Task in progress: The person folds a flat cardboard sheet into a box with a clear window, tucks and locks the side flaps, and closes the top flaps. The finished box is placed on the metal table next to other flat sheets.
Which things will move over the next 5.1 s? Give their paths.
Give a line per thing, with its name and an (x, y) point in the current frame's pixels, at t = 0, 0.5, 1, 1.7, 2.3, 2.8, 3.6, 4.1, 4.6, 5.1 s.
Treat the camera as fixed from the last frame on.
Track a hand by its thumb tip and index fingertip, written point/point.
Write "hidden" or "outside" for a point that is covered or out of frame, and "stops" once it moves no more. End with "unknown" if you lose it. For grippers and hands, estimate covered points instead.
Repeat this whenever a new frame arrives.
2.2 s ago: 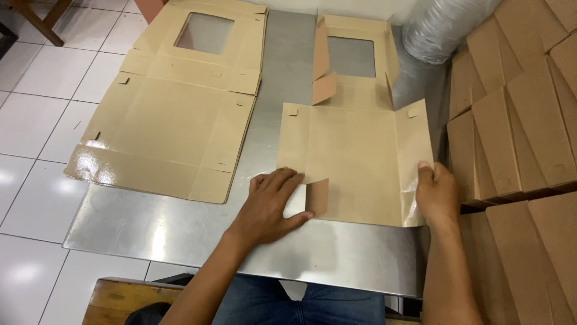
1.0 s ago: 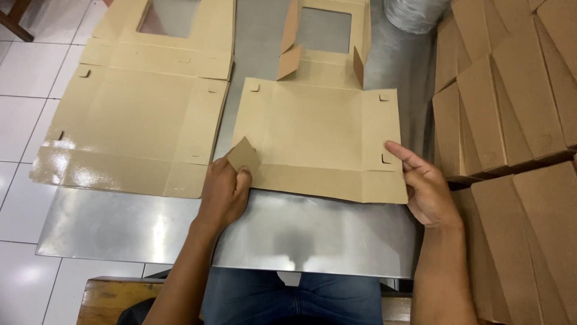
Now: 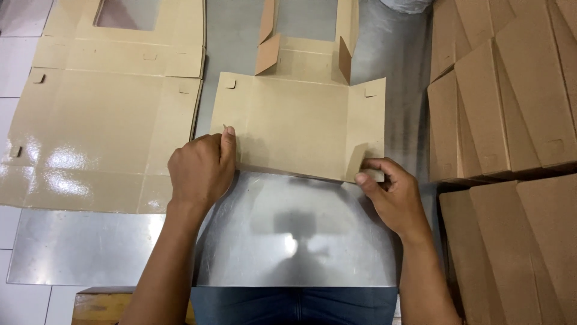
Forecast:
left hand: (227, 132)/(223, 166) (292, 172)/(288, 142) (369, 158)/(346, 161) (357, 153)/(350, 167) (355, 155)/(351, 170) (357, 154)/(354, 164) (349, 159)/(352, 152) (344, 155)/(345, 134) (222, 148)/(208, 141) (252, 161)/(253, 163)
right hand: (360, 171)/(359, 164) (358, 164)/(359, 168) (376, 161)/(366, 154) (369, 160)/(379, 136) (368, 160)/(375, 142) (375, 157)/(378, 149) (369, 158)/(370, 154) (361, 158)/(361, 148) (358, 165)/(370, 125) (299, 172)/(303, 171)

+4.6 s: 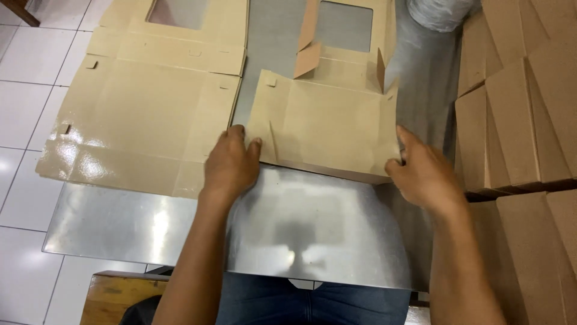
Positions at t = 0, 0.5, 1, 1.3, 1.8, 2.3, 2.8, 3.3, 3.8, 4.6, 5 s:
brown cardboard box with clear window: (335, 105) (345, 107) (351, 109) (351, 110) (353, 108) (355, 107) (355, 111) (334, 107) stops
left hand: (258, 141)/(243, 134) (288, 154)/(287, 157) (307, 164)/(305, 160) (313, 162)/(311, 158) (318, 158)/(317, 167) (325, 158)/(326, 172) (324, 166)/(318, 180) (280, 156)/(272, 164) (280, 159)/(270, 174) (297, 104)/(271, 76) (311, 71)/(302, 50)
right hand: (390, 165)/(402, 130) (335, 166)/(338, 166) (333, 163)/(332, 174) (333, 165)/(330, 175) (333, 161)/(330, 166) (334, 171)/(335, 177) (330, 173)/(324, 178) (390, 137)/(396, 124) (386, 170)/(392, 173) (379, 129)/(397, 108) (390, 114)/(380, 112)

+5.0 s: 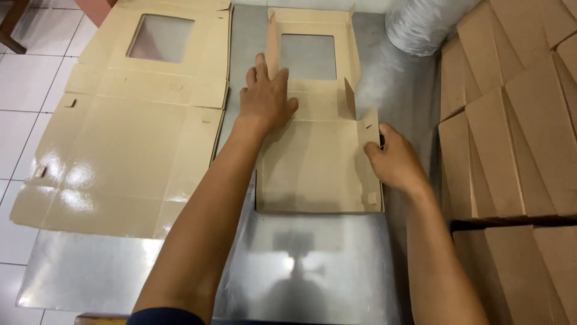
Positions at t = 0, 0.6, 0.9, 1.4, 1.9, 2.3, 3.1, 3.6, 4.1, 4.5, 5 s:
brown cardboard box with clear window: (314, 134) (309, 138) (308, 140) (308, 146) (309, 145) (306, 147) (310, 153) (305, 153) (292, 152) stops
left hand: (292, 101)/(283, 80) (278, 98)/(269, 101) (261, 103)/(249, 101) (263, 89)/(268, 91) (276, 100)/(276, 105) (262, 134)/(269, 126) (274, 128)/(271, 122) (265, 134)/(242, 102) (365, 142)/(349, 157) (359, 140)/(349, 149) (349, 141)/(347, 146)
right hand: (372, 144)/(363, 141) (372, 150)/(365, 138) (369, 151)/(364, 138) (365, 156)/(360, 140) (366, 156)/(361, 140) (369, 157)/(365, 136) (361, 151)/(360, 144) (355, 152)/(356, 144) (354, 155)/(355, 144) (351, 148)/(354, 143) (367, 144)/(361, 149)

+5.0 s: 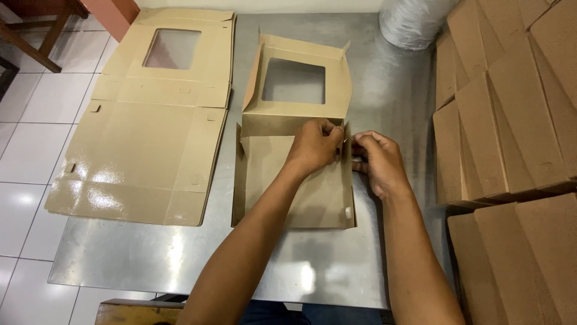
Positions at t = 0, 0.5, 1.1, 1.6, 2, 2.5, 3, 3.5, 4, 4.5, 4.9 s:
brown cardboard box with clear window: (287, 144) (289, 144) (290, 144) (290, 143) (291, 145) (290, 144) (293, 144) (288, 143) (302, 161) (289, 176) (304, 145)
left hand: (339, 131)/(339, 137) (338, 133)/(338, 139) (338, 133)/(339, 140) (339, 132)/(340, 139) (341, 132)/(343, 139) (342, 132)/(342, 137) (345, 135)/(347, 142) (335, 148)/(335, 148) (241, 147)/(240, 152) (248, 160)/(251, 170) (249, 161)/(256, 167)
right hand: (355, 133)/(351, 139) (360, 139)/(355, 143) (360, 142)/(358, 145) (354, 137)/(354, 142) (354, 138)/(353, 141) (357, 131)/(355, 139) (350, 133)/(353, 142) (350, 134)/(351, 141) (352, 139)/(358, 144) (272, 146)/(281, 149) (264, 159)/(267, 164)

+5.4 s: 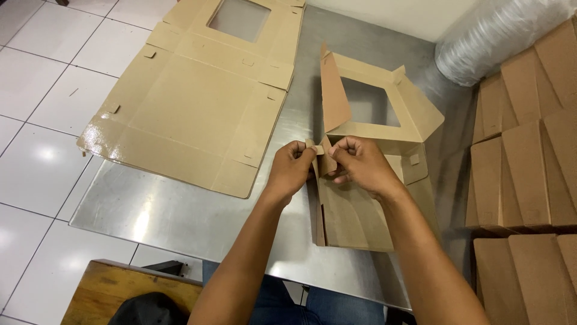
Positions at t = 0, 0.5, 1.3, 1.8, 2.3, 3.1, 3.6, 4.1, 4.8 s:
brown cardboard box with clear window: (384, 150) (384, 150) (382, 149) (380, 150) (375, 156) (370, 165) (369, 163) (371, 165) (374, 175)
left hand: (313, 151)/(316, 157) (314, 150)/(314, 158) (317, 153)/(316, 162) (322, 142)/(316, 157) (323, 153)/(316, 158) (323, 149)/(310, 155) (313, 157)/(307, 157) (324, 149)/(310, 154) (334, 157)/(310, 166)
right hand: (332, 152)/(329, 156) (329, 154)/(327, 158) (327, 153)/(325, 157) (326, 153)/(323, 157) (324, 156)/(320, 160) (423, 165)/(420, 171) (418, 162)/(421, 166) (418, 162)/(413, 174) (415, 178)/(418, 192)

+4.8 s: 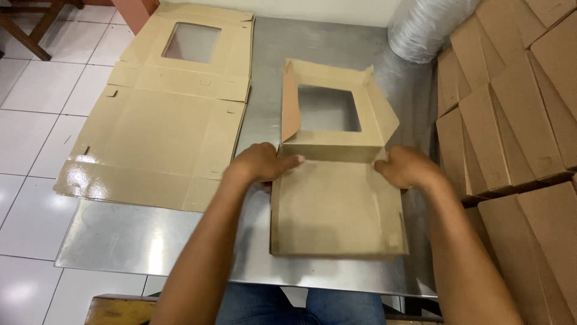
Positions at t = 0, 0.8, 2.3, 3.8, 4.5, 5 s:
brown cardboard box with clear window: (337, 168) (334, 181) (330, 228) (321, 236) (309, 237) (307, 240)
left hand: (291, 157)/(275, 170) (287, 136)/(274, 118) (274, 143)/(275, 113) (324, 146)/(325, 134) (348, 145)/(349, 144) (343, 149)/(346, 148)
right hand: (378, 163)/(386, 176) (367, 180)/(382, 189) (367, 152)/(370, 137) (362, 157)/(361, 144) (349, 161)/(349, 154) (354, 153)/(353, 138)

